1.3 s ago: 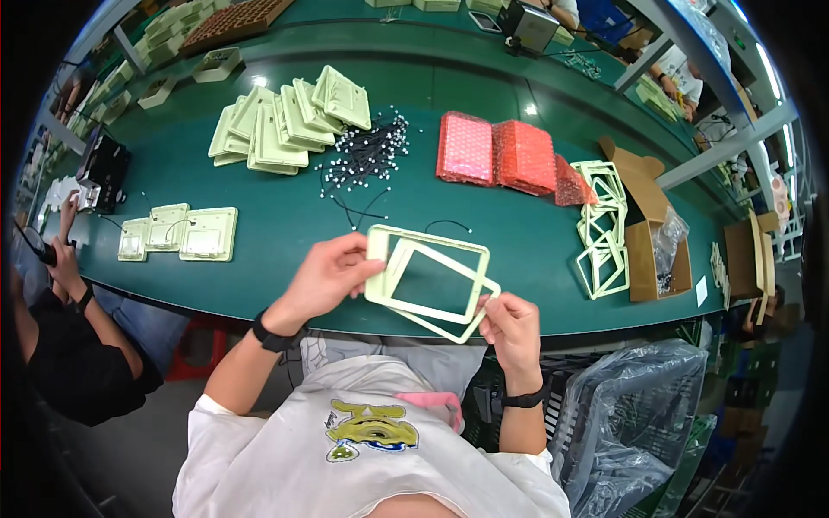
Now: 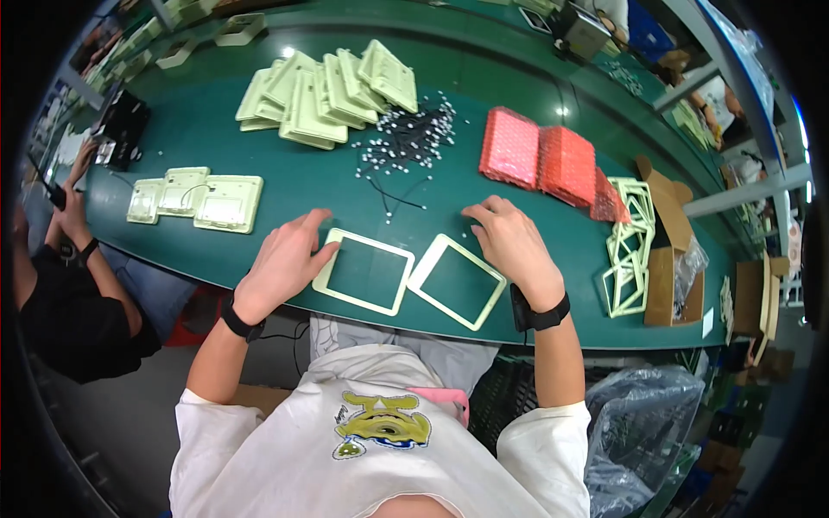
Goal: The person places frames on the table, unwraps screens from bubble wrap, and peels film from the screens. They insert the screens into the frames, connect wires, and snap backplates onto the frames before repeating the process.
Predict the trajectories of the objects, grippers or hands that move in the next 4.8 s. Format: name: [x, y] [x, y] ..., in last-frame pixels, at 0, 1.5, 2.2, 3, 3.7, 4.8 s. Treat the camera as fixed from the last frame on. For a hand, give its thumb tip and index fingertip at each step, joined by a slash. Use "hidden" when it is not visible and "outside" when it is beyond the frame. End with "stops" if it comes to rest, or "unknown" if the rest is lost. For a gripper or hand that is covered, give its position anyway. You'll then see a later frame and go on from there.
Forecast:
red bubble wrap: [576, 171] [557, 161] [599, 165] [584, 163] stops
white screen panel: hidden hidden [556, 163] [563, 147] [445, 251] [415, 311]
left hand: [327, 245]/[323, 218] [521, 174]/[490, 113] [495, 150]/[496, 130] [502, 180]/[514, 163] [427, 217]/[465, 230] [403, 267]/[421, 274]
right hand: [475, 227]/[466, 211] [556, 147]/[563, 143] [623, 148]/[628, 146] [568, 155]/[581, 156] [497, 290]/[508, 249] [450, 329]/[427, 296]

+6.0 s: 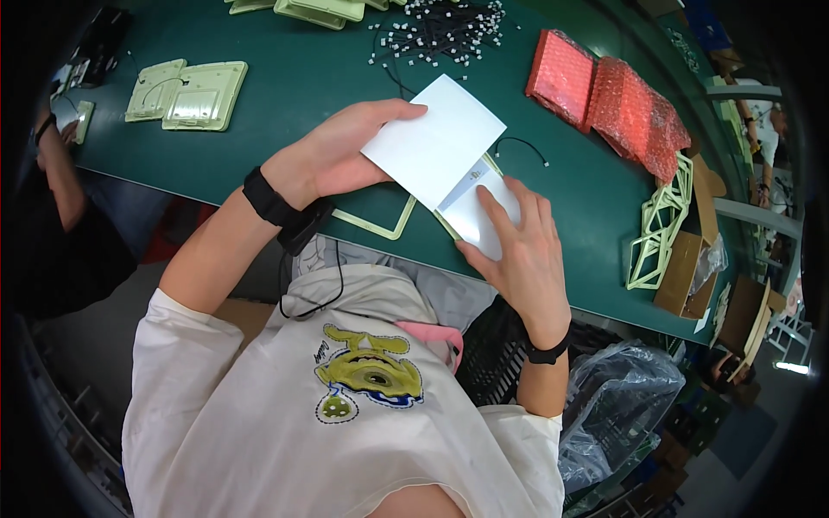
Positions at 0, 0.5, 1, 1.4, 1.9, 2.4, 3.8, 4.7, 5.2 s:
white screen panel: [434, 141] [437, 143] [440, 144] [436, 146] [443, 143] [457, 164] [354, 176] [364, 173] [360, 178]
right hand: [472, 245]/[486, 192] [472, 243]/[491, 193] [468, 239]/[488, 191] [452, 249]/[485, 192] [451, 259]/[481, 198] [454, 236]/[499, 135] [371, 224]/[349, 177] [354, 225]/[341, 168] [421, 209]/[415, 172]

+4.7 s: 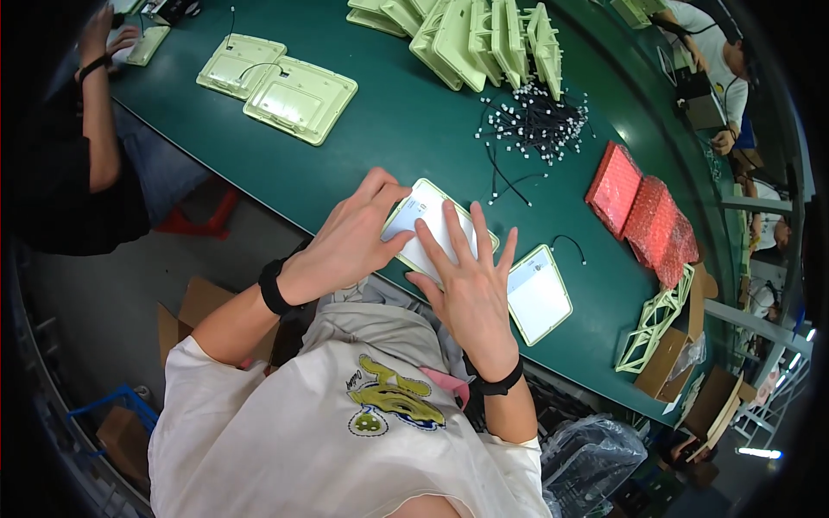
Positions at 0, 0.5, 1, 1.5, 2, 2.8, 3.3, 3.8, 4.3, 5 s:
white screen panel: [438, 233] [450, 250] stops
black wire with white connectors: [570, 240] [570, 240] [563, 235] [585, 292] [564, 301] [542, 311] [540, 313] [533, 309] stops
black wire with white connectors: [516, 181] [516, 181] [518, 179] [524, 191] [485, 169] [439, 166] [440, 158] [422, 146] [418, 180] [408, 191]
left hand: [400, 236]/[405, 196] [399, 230]/[415, 199] [481, 194]/[478, 178] [494, 185]/[485, 177] [464, 195]/[459, 193] [433, 181]/[429, 174] [427, 190]/[426, 178] [424, 194]/[432, 177] [424, 197]/[433, 185] [414, 198]/[431, 188]
right hand: [416, 277]/[421, 225] [483, 281]/[488, 250] [561, 237]/[560, 224] [586, 257]/[577, 253] [556, 266]/[551, 265] [548, 267]/[553, 263] [552, 270]/[554, 266] [552, 274]/[550, 262] stops

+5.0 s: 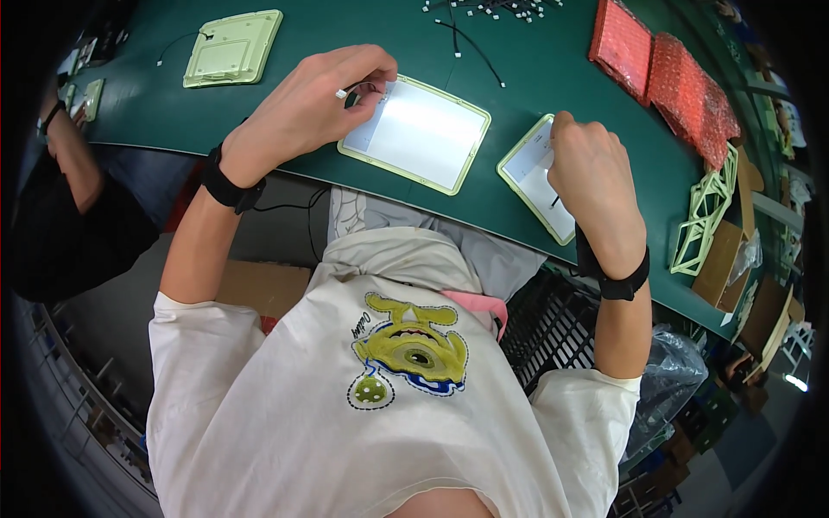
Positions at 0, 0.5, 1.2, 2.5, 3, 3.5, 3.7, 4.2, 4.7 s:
black wire with white connectors: [556, 199] [557, 199] [563, 201] [547, 161] stops
black wire with white connectors: [359, 88] [368, 93] [387, 102] [398, 112] [378, 102] [429, 58] hidden hidden hidden
pale green backplate: outside outside outside outside outside [487, 61] [456, 84] [454, 96] [436, 143]
left hand: [372, 95]/[386, 77] [378, 92]/[386, 76] [381, 90]/[400, 74] [394, 114]/[410, 101] [410, 111]/[417, 108] [425, 80]/[439, 86] [415, 87]/[432, 86] [407, 97]/[430, 77] [381, 174]/[413, 87]
right hand: [570, 152]/[565, 137] [571, 150]/[566, 137] [567, 148]/[566, 136] outside outside [563, 94]/[576, 92] [541, 131]/[552, 144] [537, 138]/[550, 154] [504, 182]/[507, 178]

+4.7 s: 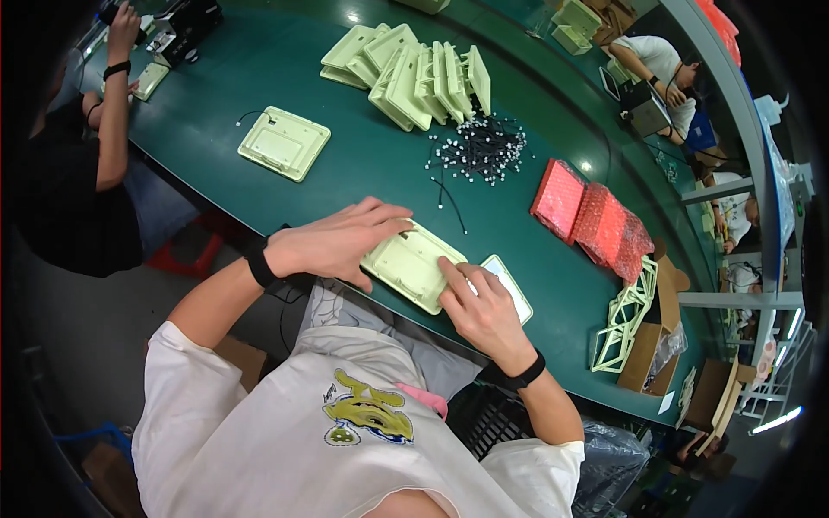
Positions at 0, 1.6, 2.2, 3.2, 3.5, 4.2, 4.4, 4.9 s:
pale green plastic frame: [412, 269] [412, 269] [412, 269] [310, 160] [272, 141] stops
pale green plastic frame: [500, 291] [500, 291] [500, 291] [500, 291] [500, 291] [496, 297] [498, 302] [489, 311]
white screen panel: [505, 291] [505, 291] [505, 291] [505, 291] [505, 291] [508, 298] [515, 308] [511, 316]
pale green backplate: [413, 265] [417, 262] [416, 260] [310, 158] [273, 138] stops
pale green backplate: [479, 79] [479, 79] [479, 79] [479, 79] [479, 79] [643, 163] [607, 323] [558, 313]
left hand: [370, 280]/[406, 223] [366, 269]/[408, 230] [369, 274]/[416, 232] [292, 187]/[339, 146] [256, 180]/[300, 118] [464, 276]/[488, 263] [483, 287]/[498, 289] [508, 284]/[515, 284]
right hand: [456, 298]/[459, 295] [429, 311]/[436, 269] [437, 312]/[440, 268] [523, 241]/[535, 224] [496, 109]/[502, 103] [656, 199]/[653, 184] [617, 323]/[619, 300] [494, 333]/[493, 324]

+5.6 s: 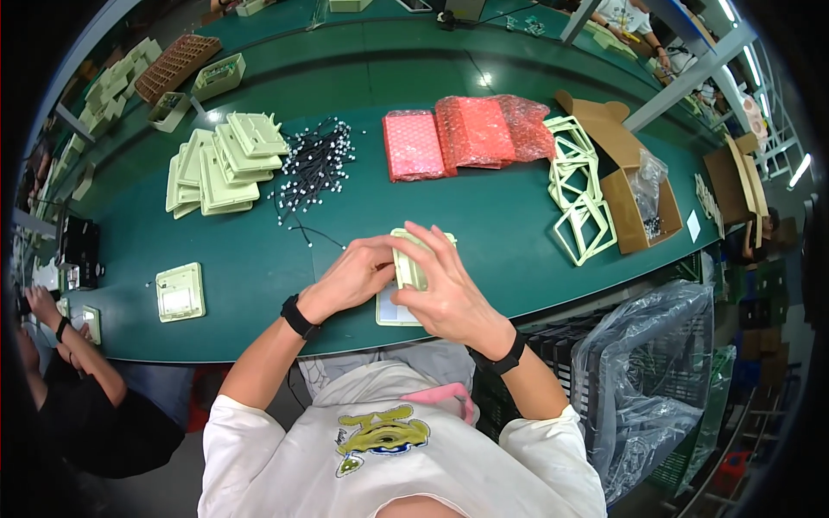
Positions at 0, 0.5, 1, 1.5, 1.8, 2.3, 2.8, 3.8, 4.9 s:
pale green plastic frame: [416, 298] [416, 298] [416, 298] [416, 298] [416, 298] [416, 298] [416, 298] [211, 298] [184, 299]
black wire with white connectors: hidden hidden [422, 266] [399, 295] [399, 295] [399, 295] [399, 295] hidden hidden
pale green backplate: [417, 259] [417, 262] [430, 277] [416, 281] [412, 291] [415, 297] [409, 298] [212, 295] [184, 298]
pale green plastic frame: [584, 231] [584, 231] [584, 231] [584, 231] [584, 231] [584, 231] [584, 231] [584, 231] [369, 283]
left hand: [391, 270]/[402, 262] [397, 266]/[409, 259] [393, 263]/[407, 240] [379, 270]/[397, 245] [385, 317]/[388, 263] [387, 332]/[398, 268] [390, 330]/[399, 264] [203, 336]/[202, 276] [351, 330]/[376, 281]
right hand: [408, 303]/[408, 302] [413, 298]/[415, 298] [441, 306]/[426, 235] [426, 315]/[411, 246] [422, 324]/[407, 259] [447, 329]/[423, 269] [450, 334]/[423, 279] [316, 303]/[298, 245] [493, 261]/[496, 246]

